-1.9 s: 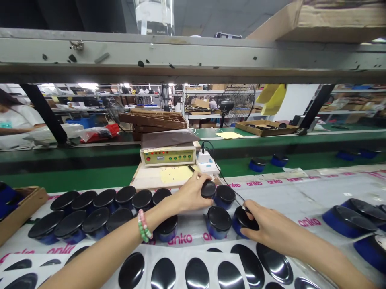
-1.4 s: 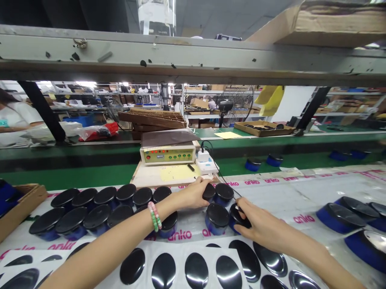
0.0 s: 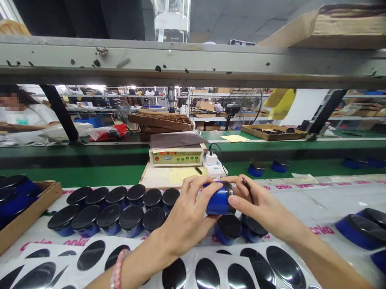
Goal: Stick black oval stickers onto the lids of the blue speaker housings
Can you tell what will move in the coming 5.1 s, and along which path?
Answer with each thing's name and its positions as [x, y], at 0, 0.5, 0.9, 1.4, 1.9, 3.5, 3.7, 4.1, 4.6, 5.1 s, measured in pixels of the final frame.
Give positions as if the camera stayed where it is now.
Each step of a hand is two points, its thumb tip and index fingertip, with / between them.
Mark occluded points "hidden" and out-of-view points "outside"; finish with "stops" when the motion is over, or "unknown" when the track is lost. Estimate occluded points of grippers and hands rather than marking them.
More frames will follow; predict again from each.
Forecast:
blue speaker housing with black lid: [220, 198] [209, 204] [203, 198] [194, 196] [191, 199] stops
blue speaker housing with black lid: [229, 229] [229, 229] [229, 229] [229, 229] [229, 229] [229, 229] [227, 227] [218, 224] [222, 231] [219, 227]
black charging cable: [224, 168] [212, 169] [210, 168] [212, 173] [244, 200] [259, 197] [223, 174] [223, 174] [240, 194] [239, 193]
left hand: [219, 210]/[223, 183] [205, 183]/[214, 201] [199, 177]/[213, 192] [175, 157]/[183, 166] [197, 201]/[201, 191] outside/[244, 285] outside/[219, 260] [216, 268]/[203, 206] [210, 244]/[221, 207] [207, 243]/[218, 204]
right hand: [228, 193]/[227, 187] [221, 216]/[233, 214] [208, 198]/[213, 195] [191, 195]/[193, 191] [268, 152]/[276, 158] [294, 186]/[308, 190] [237, 226]/[235, 208] [222, 238]/[215, 209] [230, 226]/[221, 204] [222, 216]/[217, 204]

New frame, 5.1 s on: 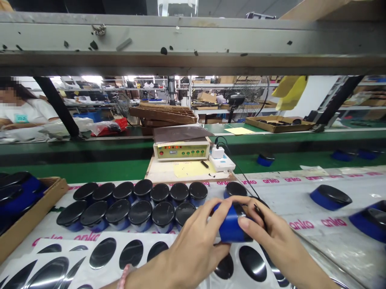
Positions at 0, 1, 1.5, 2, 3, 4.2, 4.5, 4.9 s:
blue speaker housing with black lid: [232, 222] [209, 215] stops
black oval sticker: hidden outside [283, 277] [289, 241] [211, 209] [205, 206] stops
black charging cable: [252, 188] [277, 204] [273, 202] stops
left hand: [222, 239]/[234, 200] outside/[248, 254] outside/[243, 253] outside/[245, 260] [213, 237]/[207, 206] [213, 233]/[208, 208] [213, 232]/[207, 208] [223, 236]/[222, 207]
right hand: [239, 213]/[231, 199] [311, 204]/[317, 206] unknown

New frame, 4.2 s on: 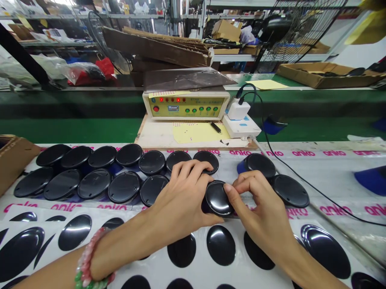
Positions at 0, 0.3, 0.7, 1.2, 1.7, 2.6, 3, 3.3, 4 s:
blue speaker housing with black lid: [258, 167] [258, 167] [258, 167] [258, 167] [258, 167] [234, 169] stops
blue speaker housing with black lid: [289, 192] [289, 192] [281, 192] [283, 208] [252, 204] stops
black oval sticker: [258, 250] [258, 250] [258, 250] [258, 250] [258, 250] [258, 250] [258, 250] [259, 252] [376, 226]
left hand: [220, 217]/[216, 187] [220, 217]/[216, 187] [235, 224]/[240, 189] [226, 215]/[242, 196] [230, 215]/[242, 188] [236, 234]/[259, 219] [244, 247]/[253, 213] [251, 272]/[240, 198] [254, 270]/[240, 199]
right hand: [230, 186]/[237, 197] [228, 188]/[232, 198] [272, 188]/[276, 173] [284, 207]/[276, 197] [251, 203]/[241, 184] [232, 171]/[223, 168] [246, 181]/[243, 158] [285, 276]/[263, 267] outside

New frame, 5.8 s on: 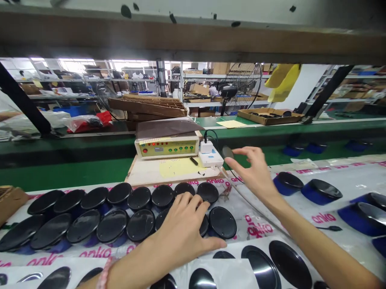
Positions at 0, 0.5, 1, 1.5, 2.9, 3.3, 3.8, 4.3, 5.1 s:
black oval sticker: [228, 153] [224, 220] stops
black oval sticker: hidden hidden hidden hidden hidden [211, 185] [208, 191] stops
left hand: [225, 245]/[211, 208] [229, 243]/[215, 215] [229, 242]/[214, 217] [228, 242]/[214, 217] [228, 247]/[212, 215] [203, 206]/[196, 175] [203, 207]/[200, 179] [203, 206]/[200, 179] [201, 200]/[207, 183]
right hand: [228, 161]/[233, 155] [224, 201]/[235, 215] [224, 205]/[231, 216] [224, 208]/[228, 215] [268, 279]/outside [214, 175]/[217, 183] [212, 181]/[218, 190] [213, 184]/[219, 191] [213, 186]/[212, 176]

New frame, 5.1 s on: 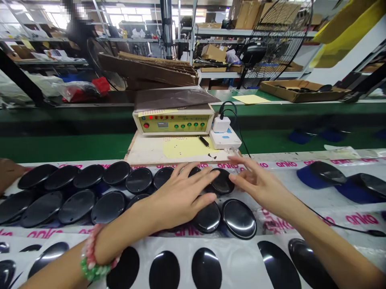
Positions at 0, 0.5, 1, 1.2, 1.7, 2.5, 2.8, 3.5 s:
black oval sticker: [206, 268] [206, 281] [253, 203] [200, 171] [197, 179] [198, 177] [197, 180] [197, 181]
left hand: [215, 193]/[223, 172] outside outside [184, 190]/[183, 165] [188, 192]/[188, 171] [188, 189]/[184, 155] [189, 194]/[185, 154] [189, 192]/[187, 156]
right hand: [230, 176]/[228, 162] outside [265, 203]/[273, 202] [201, 156]/[207, 166] [193, 161]/[200, 171] [199, 157]/[202, 168] [195, 162]/[200, 174] [197, 165]/[202, 174]

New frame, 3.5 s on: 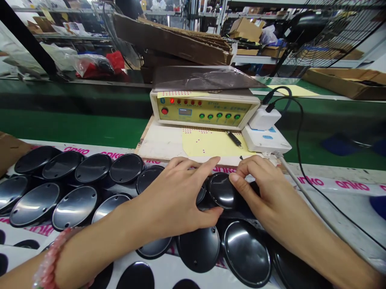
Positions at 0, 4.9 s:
left hand: [220, 208]/[219, 157] outside/[85, 288]
right hand: [235, 173]/[240, 186] [230, 216]/[231, 224]

